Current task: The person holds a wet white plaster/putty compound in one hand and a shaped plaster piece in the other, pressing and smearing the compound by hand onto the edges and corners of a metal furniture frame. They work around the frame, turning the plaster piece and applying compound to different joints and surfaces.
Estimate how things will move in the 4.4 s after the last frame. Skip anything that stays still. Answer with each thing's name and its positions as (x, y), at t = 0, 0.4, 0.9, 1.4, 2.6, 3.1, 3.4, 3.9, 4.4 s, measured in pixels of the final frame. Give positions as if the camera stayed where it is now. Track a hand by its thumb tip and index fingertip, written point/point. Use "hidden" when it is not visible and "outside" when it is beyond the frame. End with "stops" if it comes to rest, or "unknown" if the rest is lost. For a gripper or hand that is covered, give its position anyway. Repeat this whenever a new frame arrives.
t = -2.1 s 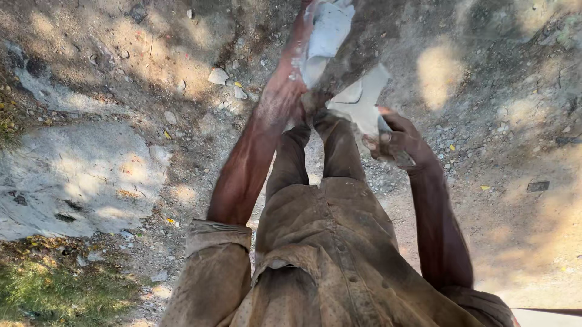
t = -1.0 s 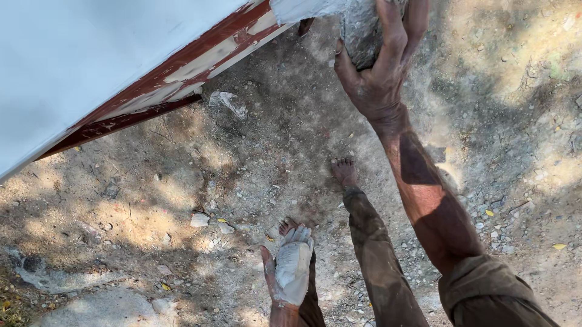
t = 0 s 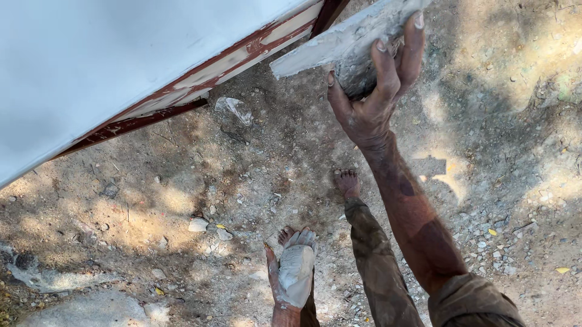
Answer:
putty-coated metal scraper: (353, 50) (333, 25) (367, 30) (361, 17) (399, 55) (335, 221) (369, 196) (361, 66) (452, 34)
lump of white putty: (296, 271) (296, 270) (303, 265) (303, 265) (302, 249) (309, 184) (285, 228) (287, 305) (291, 303)
left hand: (266, 248)/(297, 231) (265, 249)/(295, 230) (271, 244)/(303, 227) (272, 243)/(302, 226) (268, 229)/(297, 202) (257, 184)/(310, 141) (223, 230)/(272, 162) (254, 293)/(279, 266) (256, 290)/(284, 262)
right hand: (332, 70)/(378, 50) (314, 48)/(363, 23) (345, 62)/(396, 31) (348, 48)/(395, 9) (374, 97)/(412, 51) (367, 253)/(363, 208) (384, 233)/(376, 185) (349, 128)/(384, 67) (420, 66)/(481, 11)

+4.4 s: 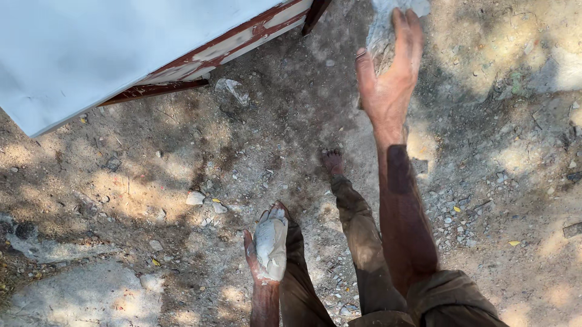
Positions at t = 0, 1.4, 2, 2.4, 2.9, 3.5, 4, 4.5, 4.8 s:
putty-coated metal scraper: (386, 29) (378, 15) (373, 159) outside outside outside hidden outside outside
lump of white putty: (270, 243) (251, 284) (231, 315) (326, 316) outside outside hidden outside outside
left hand: (243, 231)/(266, 213) (213, 270)/(252, 242) (180, 306)/(229, 256) (304, 324)/(350, 239) outside/(485, 186) unknown
right hand: (366, 51)/(403, 14) (379, 44)/outside (383, 197)/(381, 144) outside/(419, 292) outside outside unknown

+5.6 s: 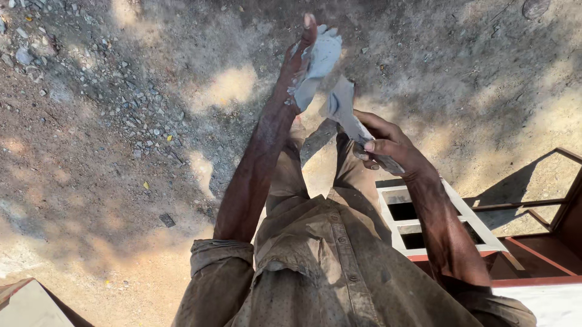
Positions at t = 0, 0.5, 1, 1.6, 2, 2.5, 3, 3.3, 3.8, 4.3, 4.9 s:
putty-coated metal scraper: (351, 120) outside outside outside outside outside outside outside outside outside (364, 70)
lump of white putty: (320, 60) (297, 125) (293, 129) (301, 124) (304, 125) (304, 124) (309, 120) (306, 122) (311, 117) (310, 115) (337, 61)
left hand: (302, 34)/(322, 30) (276, 106)/(302, 99) (274, 113)/(295, 108) (283, 107)/(305, 103) (285, 106)/(306, 100) (284, 107)/(308, 100) (290, 102)/(312, 97) (287, 104)/(310, 97) (291, 98)/(313, 93) (295, 95)/(314, 90) (297, 47)/(338, 20)
right hand: (367, 146)/(347, 112) outside outside outside outside outside outside outside outside outside (376, 99)/(372, 64)

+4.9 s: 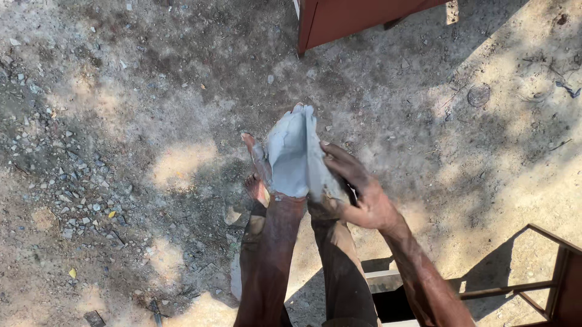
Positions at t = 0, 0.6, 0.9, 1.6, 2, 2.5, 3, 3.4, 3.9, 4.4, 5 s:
putty-coated metal scraper: (318, 168) (420, 22) (405, 19) (359, 219) (567, 264) outside outside outside outside outside outside
lump of white putty: (289, 154) (270, 191) (256, 227) (249, 230) (467, 222) outside outside outside outside outside (566, 121)
left hand: (241, 140)/(288, 113) (236, 175)/(265, 151) (227, 213)/(254, 191) (199, 215)/(252, 157) (483, 170)/(515, 142) outside outside outside outside outside (543, 90)/(552, 92)
right hand: (334, 203)/(327, 162) (445, 71)/(448, 21) (442, 65)/(427, 20) (390, 242)/(341, 215) outside/(548, 230) outside outside outside outside outside outside

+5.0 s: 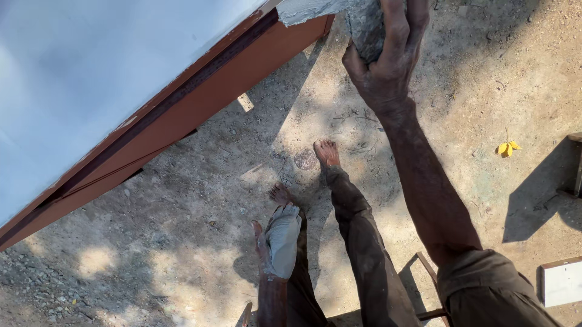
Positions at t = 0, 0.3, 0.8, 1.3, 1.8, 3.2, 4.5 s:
putty-coated metal scraper: (362, 18) (349, 16) (330, 32) (326, 40) (339, 20) (345, 30) (366, 111)
lump of white putty: (283, 242) (286, 233) (287, 230) (284, 230) (285, 226) (282, 222) (243, 206)
left hand: (253, 222)/(283, 207) (256, 216)/(286, 199) (257, 215)/(285, 199) (254, 215)/(280, 198) (256, 209)/(281, 190) (252, 207)/(280, 188) (187, 194)/(234, 148)
right hand: (354, 39)/outside (344, 35)/(377, 3) (326, 55)/(355, 31) (324, 63)/(342, 41) (336, 42)/(366, 7) (350, 55)/(373, 14) (357, 157)/(376, 111)

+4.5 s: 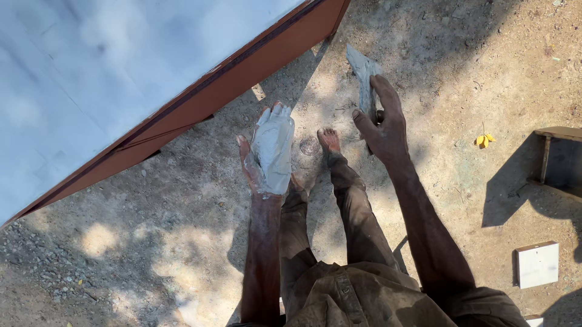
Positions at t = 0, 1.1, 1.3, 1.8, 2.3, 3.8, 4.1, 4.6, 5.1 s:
putty-coated metal scraper: (366, 82) (427, 42) (382, 169) (500, 117) outside outside outside outside outside
lump of white putty: (273, 151) (264, 192) (287, 175) (452, 101) outside outside outside outside outside
left hand: (234, 136)/(267, 108) (230, 177)/(262, 155) (239, 146)/(303, 131) (415, 43)/(489, 33) outside outside outside (501, 28)/outside (502, 24)/outside
right hand: (358, 117)/(373, 82) (427, 57)/(428, 34) (421, 177)/(374, 167) (532, 141)/(487, 113) outside outside outside outside outside

